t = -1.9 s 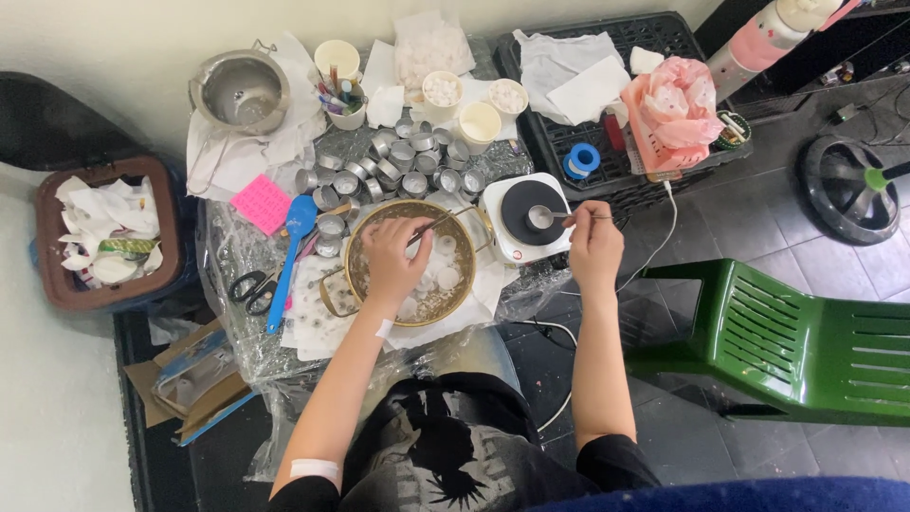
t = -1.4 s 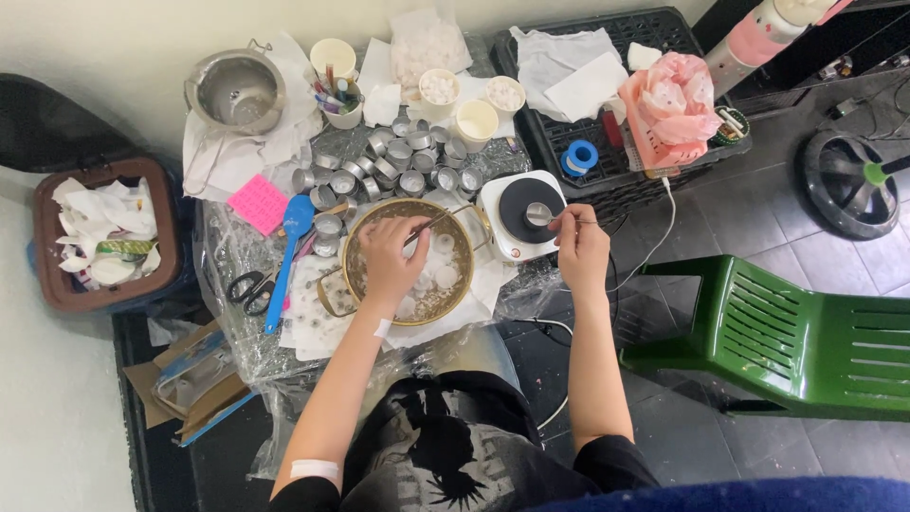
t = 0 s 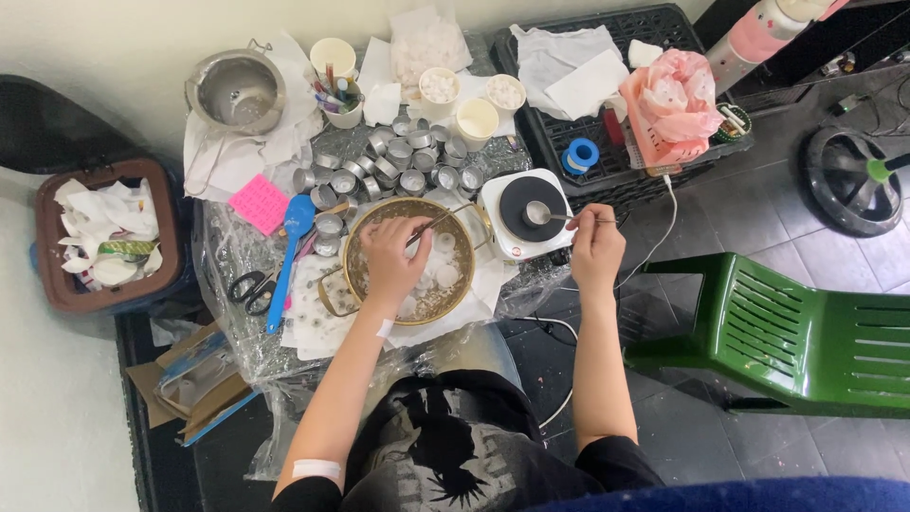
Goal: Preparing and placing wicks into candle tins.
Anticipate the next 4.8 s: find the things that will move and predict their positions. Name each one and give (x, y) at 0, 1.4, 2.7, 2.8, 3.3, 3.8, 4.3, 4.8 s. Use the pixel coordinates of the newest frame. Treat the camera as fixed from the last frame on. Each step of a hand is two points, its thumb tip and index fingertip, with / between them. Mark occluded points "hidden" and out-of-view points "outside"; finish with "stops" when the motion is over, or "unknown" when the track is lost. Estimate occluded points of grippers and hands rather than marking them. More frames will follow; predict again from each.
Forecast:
right hand: (587, 212)/(580, 215) (575, 210)/(570, 211) (571, 209)/(563, 212) (565, 207)/(559, 209) (586, 209)/(579, 214) (594, 199)/(587, 203) (578, 199)/(573, 202) (576, 209)/(570, 214)

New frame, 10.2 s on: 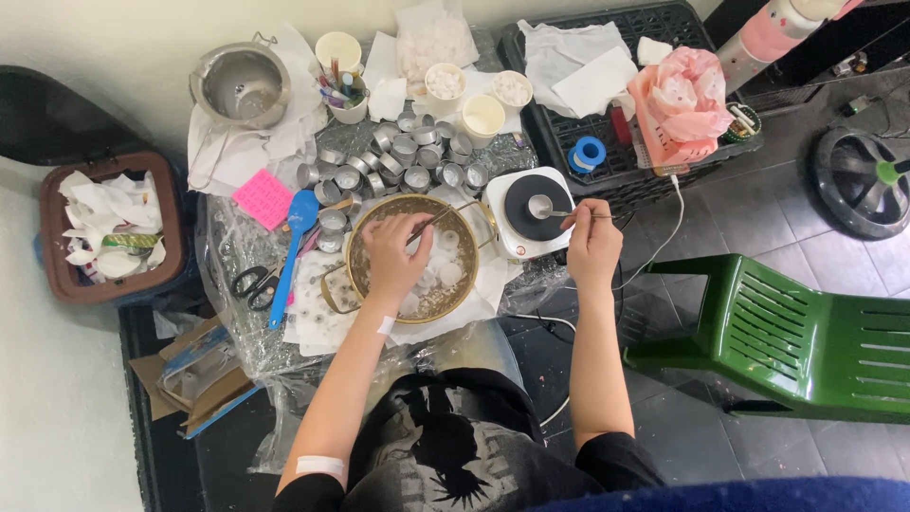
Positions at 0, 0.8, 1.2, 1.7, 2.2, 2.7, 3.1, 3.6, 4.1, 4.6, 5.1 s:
right hand: (584, 206)/(577, 209) (583, 205)/(575, 209) (579, 202)/(573, 205) (581, 204)/(574, 207) (580, 205)/(573, 210) (579, 206)/(572, 210) (579, 208)/(571, 213) (573, 209)/(565, 214) (576, 202)/(571, 205) (573, 195)/(569, 197) (567, 195)/(564, 197)

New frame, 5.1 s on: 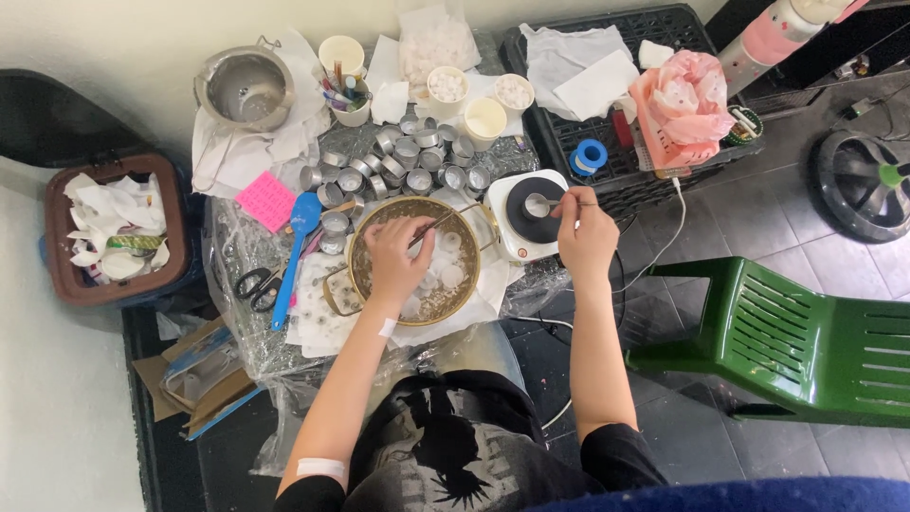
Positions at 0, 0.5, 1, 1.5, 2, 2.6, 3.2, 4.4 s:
metal tweezers: (432, 225) (432, 225) (431, 225) (432, 226) (434, 225) (433, 226) (408, 255) (417, 259)
thin metal spatula: (563, 203) (564, 204) (562, 206) (564, 207) (576, 207) (582, 217) (480, 251) (464, 272)
left hand: (432, 233)/(431, 224) (432, 233)/(430, 225) (431, 233)/(430, 225) (432, 234)/(430, 226) (433, 234)/(432, 226) (433, 235)/(432, 228) (411, 270)/(409, 259) (418, 266)/(415, 260)
right hand: (569, 196)/(566, 198) (573, 194)/(568, 199) (570, 195)/(567, 199) (571, 197)/(566, 202) (586, 198)/(580, 202) (594, 215)/(587, 215) (509, 254)/(498, 264) (473, 269)/(481, 280)

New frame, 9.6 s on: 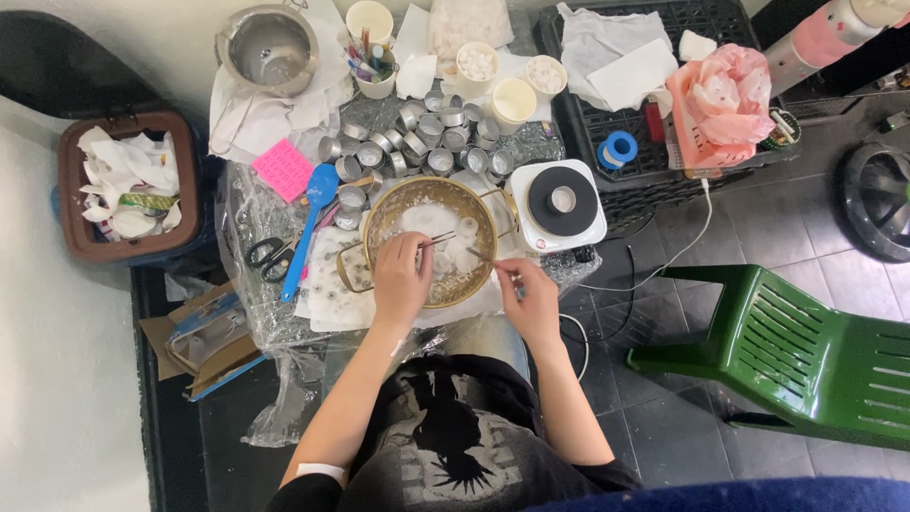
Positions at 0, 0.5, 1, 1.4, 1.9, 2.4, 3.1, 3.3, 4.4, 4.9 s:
metal tweezers: (435, 240) (433, 241) (434, 239) (437, 240) (438, 239) (435, 232) (461, 221) (525, 203) (547, 191) (489, 198)
thin metal spatula: (495, 265) (512, 273) (529, 274) (540, 271) (531, 270) (532, 280) (508, 273) (492, 278) (488, 281) (483, 281)
small aluminum tealight tin: (562, 199) (562, 199) (562, 199) (562, 199) (562, 199) (562, 199) (562, 199) (562, 199) (564, 193) (507, 214)
left hand: (429, 248)/(425, 244) (427, 245)/(424, 241) (430, 245)/(425, 241) (431, 247)/(427, 241) (433, 249)/(429, 243) (434, 242)/(429, 233) (463, 227)/(465, 215) (517, 206)/(521, 198) (550, 200)/(552, 195) (485, 217)/(484, 211)
right hand: (501, 271)/(500, 263) (521, 279)/(517, 276) (541, 278)/(534, 275) (550, 272)/(548, 273) (542, 269)/(538, 274) (530, 279)/(530, 275) (519, 276)/(525, 273) (502, 282)/(506, 278) (495, 281)/(499, 277) (493, 283)/(495, 279)

